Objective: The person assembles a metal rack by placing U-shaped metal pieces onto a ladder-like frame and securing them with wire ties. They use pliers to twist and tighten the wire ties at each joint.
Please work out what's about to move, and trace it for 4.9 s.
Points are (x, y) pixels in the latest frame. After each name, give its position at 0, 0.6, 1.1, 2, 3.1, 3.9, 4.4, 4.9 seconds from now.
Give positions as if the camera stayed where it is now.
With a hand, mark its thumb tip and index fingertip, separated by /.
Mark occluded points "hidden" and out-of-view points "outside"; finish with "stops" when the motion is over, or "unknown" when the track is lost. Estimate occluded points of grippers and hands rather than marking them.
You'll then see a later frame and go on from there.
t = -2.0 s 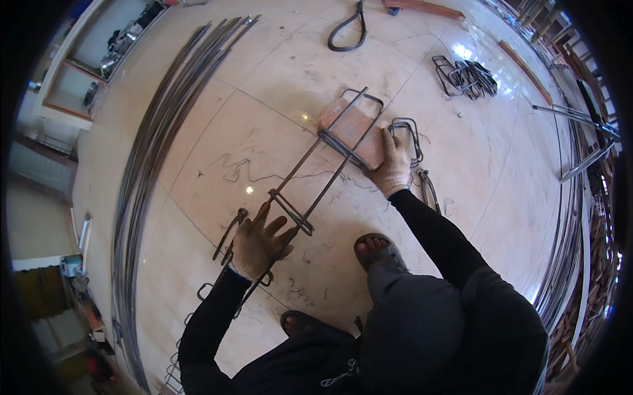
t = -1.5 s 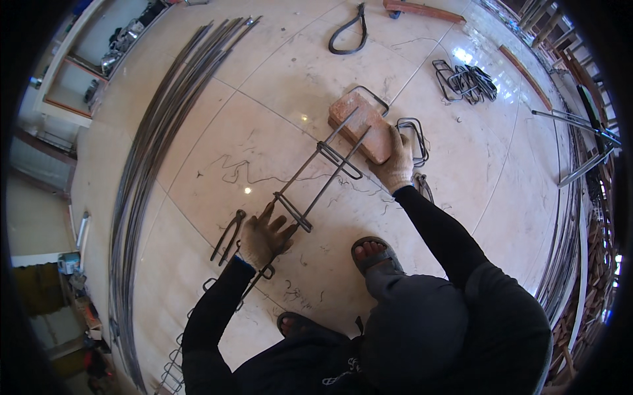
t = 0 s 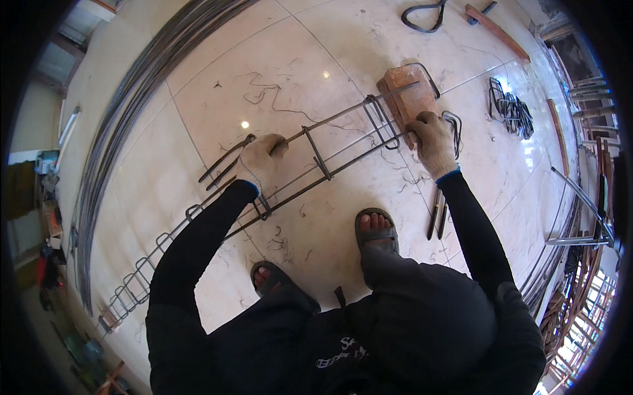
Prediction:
ladder-like rebar frame: (259, 200) (261, 202) (262, 204) (256, 196) (212, 230) (214, 235) (209, 226) (264, 197)
left hand: (284, 145)/(280, 141) (285, 147)/(281, 145) (286, 151)/(282, 149) (307, 246)/(299, 219) (239, 230)/(242, 226) (246, 232)/(251, 227) (234, 233)/(227, 247) (246, 190)/(250, 199)
right hand: (413, 134)/(408, 128) (395, 155)/(387, 139) (394, 151)/(391, 142) (333, 196)/(342, 186) (267, 173)/(271, 166) (264, 174)/(266, 168) (259, 171)/(263, 165) (254, 183)/(258, 176)

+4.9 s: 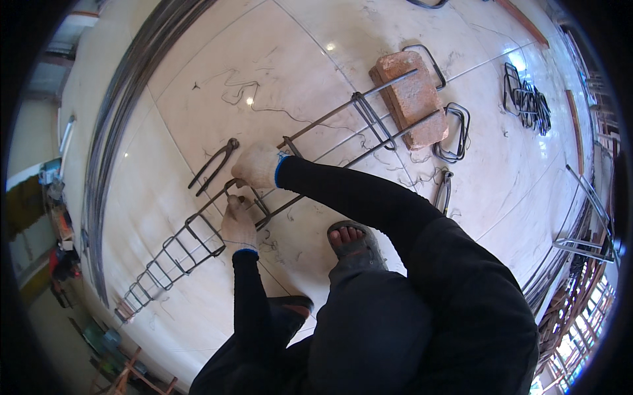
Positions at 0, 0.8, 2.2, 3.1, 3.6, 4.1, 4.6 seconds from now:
left hand: (233, 194)/(241, 199) (290, 202)/(280, 194) (269, 169)/(264, 160) (236, 175)/(233, 172) (227, 196)/(226, 185) (222, 194)/(221, 183) (266, 187)/(242, 163)
right hand: (241, 186)/(245, 177) (319, 179)/(321, 168) (391, 155)/(398, 141) (394, 154)/(402, 135) stops

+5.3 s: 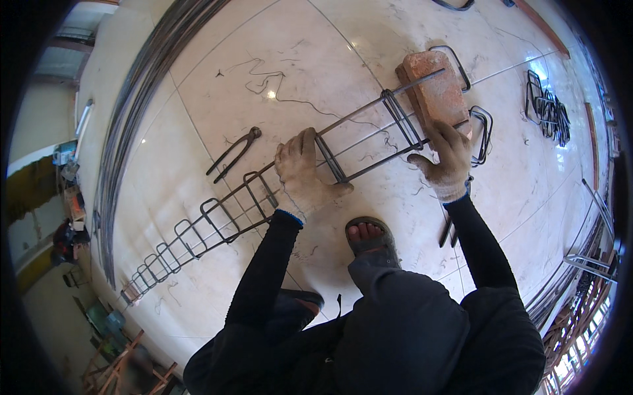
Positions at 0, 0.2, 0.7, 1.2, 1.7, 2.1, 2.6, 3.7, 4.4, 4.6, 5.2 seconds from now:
long thin tie wire: (297, 101) (297, 101) (297, 101) (297, 101) (297, 101) (297, 101) (297, 101) (298, 92) (300, 20) (373, 99) (445, 213)
left hand: (343, 185)/(309, 130) (343, 185)/(309, 132) (346, 196)/(312, 134) (340, 193)/(314, 127) (338, 189)/(321, 127) (341, 183)/(322, 129) (324, 221)/(327, 203) (282, 319)/(290, 318) (282, 197)/(289, 173) (323, 177)/(329, 155) (416, 249)/(408, 247)
right hand: (413, 154)/(428, 131) (412, 170)/(418, 162) (347, 181)/(372, 122) (344, 180)/(369, 125) (344, 182)/(370, 124) (365, 171)/(390, 137) (388, 187)/(390, 181) (311, 95)/(320, 87) (299, 10)/(308, 15) (403, 76)/(404, 79) (429, 239)/(438, 217)

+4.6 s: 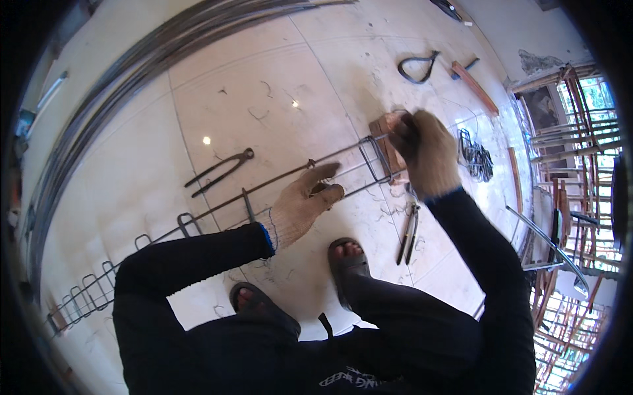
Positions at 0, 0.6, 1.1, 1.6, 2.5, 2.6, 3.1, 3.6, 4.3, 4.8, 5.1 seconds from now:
long thin tie wire: (391, 128) (409, 223) (358, 234) (382, 201) (371, 187) (371, 188) (395, 217) hidden hidden (428, 216) (428, 216)
pincers with yellow-marked handles: (408, 233) (408, 233) (408, 233) (408, 233) (408, 233) (408, 233) (408, 233) (406, 226) (405, 192) (364, 124) (358, 132)
left hand: (334, 185)/(329, 173) (389, 255)/(378, 258) (354, 236)/(347, 254) (361, 202)/(346, 187) (350, 138)/(339, 134) (351, 139)/(339, 132) (340, 160)/(331, 161) (344, 184)/(330, 158) (339, 142)/(337, 156) (326, 140)/(341, 148) (325, 139)/(343, 151)
right hand: (406, 119)/(402, 121) (398, 246)/(403, 229) (360, 239)/(356, 239) (380, 210)/(373, 210) (374, 190)/(364, 191) (374, 190)/(364, 192) (396, 216)/(397, 211) (397, 239)/(410, 229) (419, 199)/(412, 185) (387, 131)/(378, 126) (387, 134)/(379, 129)

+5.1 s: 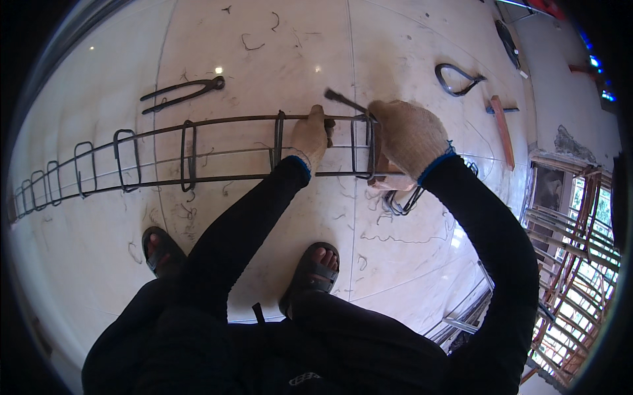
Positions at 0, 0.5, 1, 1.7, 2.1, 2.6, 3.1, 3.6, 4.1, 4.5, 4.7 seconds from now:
red brick: (386, 166) (386, 166) (386, 166) (386, 166) (386, 166) (386, 166) (394, 144) (401, 144) (405, 147) stops
pair of rectangular steel stirrups: (363, 146) (376, 148) (381, 148) (366, 138) (369, 141) (362, 139) (356, 139) (355, 137) (374, 145) (359, 143) (358, 142)
long thin tie wire: (398, 239) (398, 239) (398, 239) (398, 239) (415, 250) (453, 260) (453, 260) (453, 260) (453, 260) (429, 274) (436, 278)
pincers with yellow-marked handles: (356, 107) (366, 107) (435, 196) (402, 289) stops
left hand: (317, 104)/(331, 127) (318, 105)/(331, 127) (357, 158)/(343, 149) (363, 173)/(353, 159) (365, 176)/(353, 161) (362, 168)/(349, 151) (373, 138)/(347, 140) (370, 139)/(344, 139) (386, 139)/(386, 111) (371, 131)/(370, 109) (371, 130)/(369, 108)
right hand: (391, 128)/(384, 118) (401, 127)/(392, 118) (423, 215)/(432, 205) (385, 262)/(402, 262) (348, 243)/(351, 234) (354, 221)/(376, 212) (355, 172)/(398, 178) (367, 177)/(406, 173) (348, 207)/(372, 200) (345, 229)/(346, 226) (354, 222)/(353, 219)

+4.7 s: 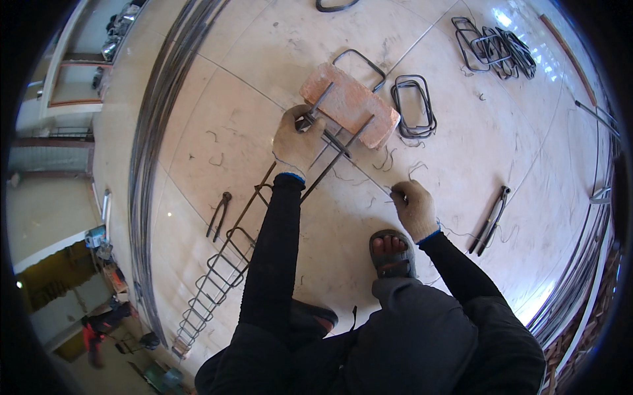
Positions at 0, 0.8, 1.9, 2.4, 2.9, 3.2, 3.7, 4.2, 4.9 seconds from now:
long thin tie wire: (445, 225) (370, 165) (376, 150) (371, 144) (369, 143) (367, 143) (373, 137) (370, 139) (388, 148)
left hand: (322, 122)/(305, 110) (347, 169)/(337, 160) (342, 151)/(335, 144) (341, 142)/(333, 133) (340, 141)/(337, 138) (338, 141)/(334, 138) (337, 149)/(337, 145) (332, 147)/(337, 146) (343, 148)/(335, 143)
right hand: (394, 193)/(394, 190) (367, 169)/(363, 162) (374, 178)/(367, 179) (362, 156)/(356, 158) (353, 157)/(354, 156) (346, 160)/(359, 155) (351, 153)/(354, 161) (337, 173)/(338, 159) (301, 198)/(304, 182)

